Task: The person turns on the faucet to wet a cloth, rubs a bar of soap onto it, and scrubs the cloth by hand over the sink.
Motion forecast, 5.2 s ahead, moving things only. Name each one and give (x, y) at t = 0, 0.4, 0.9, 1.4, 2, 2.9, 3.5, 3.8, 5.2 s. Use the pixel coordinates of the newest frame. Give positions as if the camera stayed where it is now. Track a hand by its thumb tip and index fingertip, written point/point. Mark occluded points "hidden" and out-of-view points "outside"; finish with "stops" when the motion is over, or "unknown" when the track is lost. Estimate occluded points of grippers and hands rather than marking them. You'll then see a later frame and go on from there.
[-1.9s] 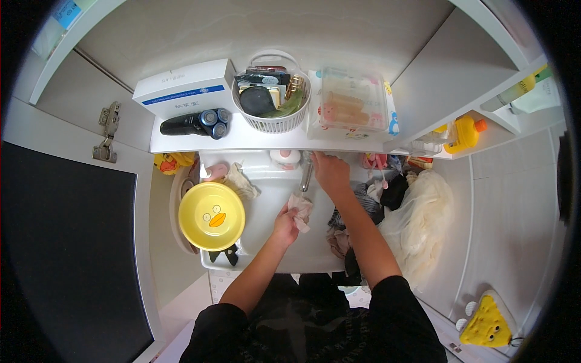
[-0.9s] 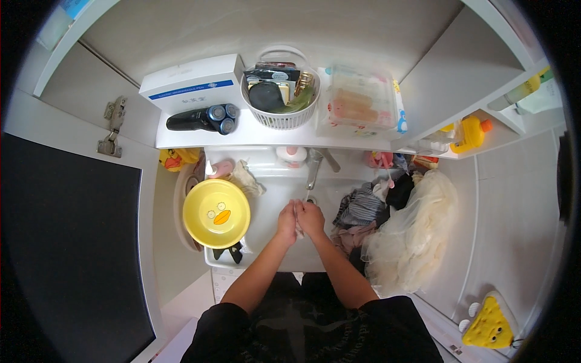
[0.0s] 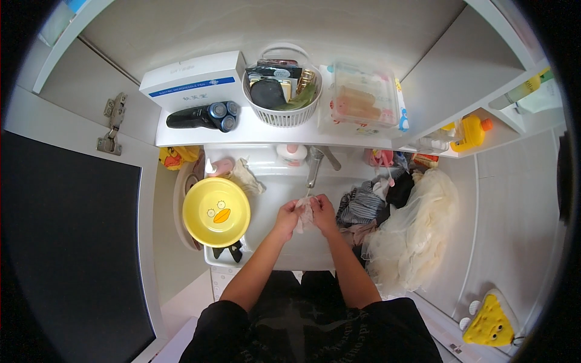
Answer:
left hand: (305, 206)/(307, 204) (297, 202)/(300, 204) (298, 209)/(303, 213) (296, 213)/(299, 214) (293, 213)/(292, 204) (292, 205)/(293, 212) (287, 203)/(291, 214) (283, 206)/(293, 207) (272, 196)/(308, 195)
right hand: (312, 199)/(313, 201) (311, 202)/(314, 205) (305, 211)/(306, 218) (309, 218)/(309, 214) (310, 221)/(312, 215) (313, 205)/(311, 207) (311, 204)/(310, 206) (303, 218)/(303, 214) (314, 206)/(324, 193)

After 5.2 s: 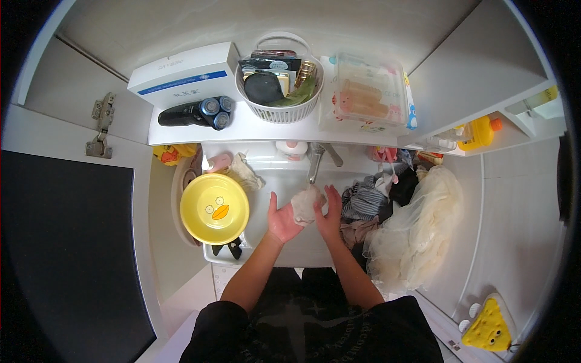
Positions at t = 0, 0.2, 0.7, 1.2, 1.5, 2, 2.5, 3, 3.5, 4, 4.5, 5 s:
small pale pink cloth: (306, 205) (308, 205) (309, 209) (305, 220) (296, 232) (302, 233) (307, 214) (306, 212) (306, 211) (301, 207) (307, 207) (308, 199)
left hand: (272, 192)/(309, 191) (281, 189)/(317, 195) (307, 210)/(309, 208) (307, 207)/(302, 215) (306, 202)/(300, 211) (308, 206)/(301, 212) (314, 211)/(309, 215) (313, 206)/(307, 214) (295, 202)/(303, 204) (291, 196)/(304, 192) (304, 196)/(312, 194) (300, 180)/(305, 179)
right hand: (315, 202)/(326, 188) (304, 210)/(313, 191) (315, 197)/(316, 196) (308, 200)/(302, 205) (306, 201)/(295, 204) (304, 203)/(293, 207) (308, 198)/(299, 201) (308, 197)/(299, 202) (314, 202)/(310, 199) (311, 203)/(306, 197) (314, 204)/(327, 188) (327, 185)/(340, 162)

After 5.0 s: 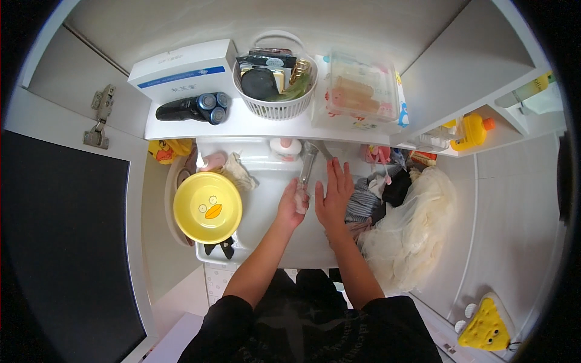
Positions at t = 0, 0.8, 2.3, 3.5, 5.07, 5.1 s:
small pale pink cloth: (301, 200) (298, 197) hidden (229, 215) (222, 206) (222, 206)
left hand: (294, 181)/(299, 180) (288, 181)/(300, 188) (266, 221)/(279, 218) (227, 239)/(233, 236) (305, 266)/(312, 265) (308, 269)/(314, 268)
right hand: (321, 185)/(334, 163) (322, 190)/(332, 169) (297, 206)/(301, 209) (236, 220)/(228, 209) (322, 289)/(327, 281) (325, 292)/(330, 284)

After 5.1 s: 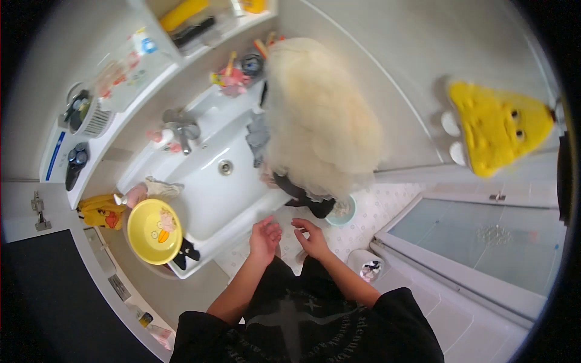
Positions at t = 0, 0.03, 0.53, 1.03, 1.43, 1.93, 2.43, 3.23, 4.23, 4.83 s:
small beige cloth: (341, 210) (341, 210) (341, 210) (341, 210) (341, 210) (346, 206) (335, 215) (337, 211) (353, 222) (342, 236)
left hand: (262, 222)/(272, 217) (267, 223)/(277, 219) (335, 234)/(337, 232) (337, 221)/(334, 222) (327, 218)/(324, 219) (329, 216)/(327, 218) (338, 199)/(337, 205) (337, 203)/(336, 208) (349, 214)/(349, 214) (336, 239)/(337, 228)
right hand: (296, 231)/(294, 221) (303, 232)/(301, 222) (358, 248)/(359, 242) (346, 235)/(348, 231) (340, 212)/(341, 210) (345, 211)/(339, 210) (351, 226)/(344, 221) (345, 208)/(339, 211) (362, 227)/(363, 222) (350, 238)/(350, 224)

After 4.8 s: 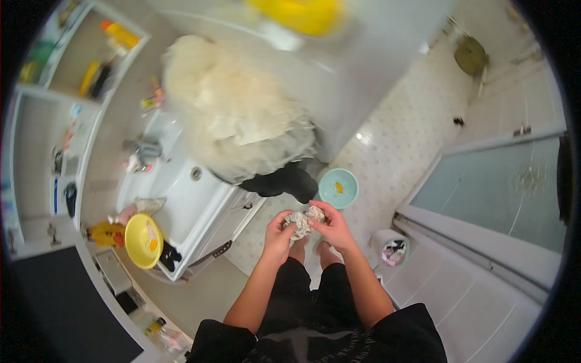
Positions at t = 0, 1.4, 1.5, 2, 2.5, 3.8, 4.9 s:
small beige cloth: (303, 221) (160, 206) (159, 209) (156, 193) (155, 195) (150, 207) (150, 206)
left hand: (295, 225)/(295, 212) (139, 219)/(138, 209) (134, 220)/(135, 209) (138, 209)/(133, 200) (150, 200)/(147, 194) (138, 212)/(140, 212) (141, 218)/(147, 211)
right hand: (311, 221)/(311, 204) (176, 197)/(176, 190) (179, 201)/(180, 196) (173, 181)/(165, 175) (156, 193)/(157, 194) (151, 195)/(156, 189) (147, 201)/(149, 200)

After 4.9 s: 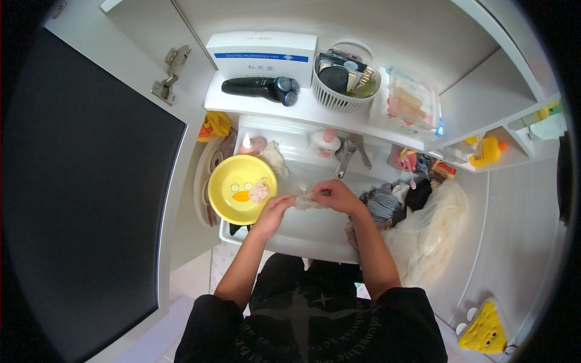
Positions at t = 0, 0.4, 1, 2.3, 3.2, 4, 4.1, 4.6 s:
small beige cloth: (307, 201) (298, 192) (281, 184) (308, 199) (307, 220) stops
pink soap bottle with white nozzle: (253, 145) (253, 145) (252, 144) (331, 193) (318, 215) (317, 218) (317, 217) (325, 207)
left hand: (291, 200)/(299, 199) (286, 197)/(296, 181) (267, 183)/(269, 166) (296, 210)/(302, 187) (299, 226)/(306, 211) (298, 225)/(306, 213) (298, 224)/(305, 212) (294, 219)/(300, 213)
right hand: (314, 200)/(316, 200) (310, 176)/(304, 165) (249, 149)/(256, 143) (327, 194)/(329, 193) (317, 217)/(319, 206) (318, 219)/(317, 210) (317, 220)/(317, 210) (318, 201)/(319, 197)

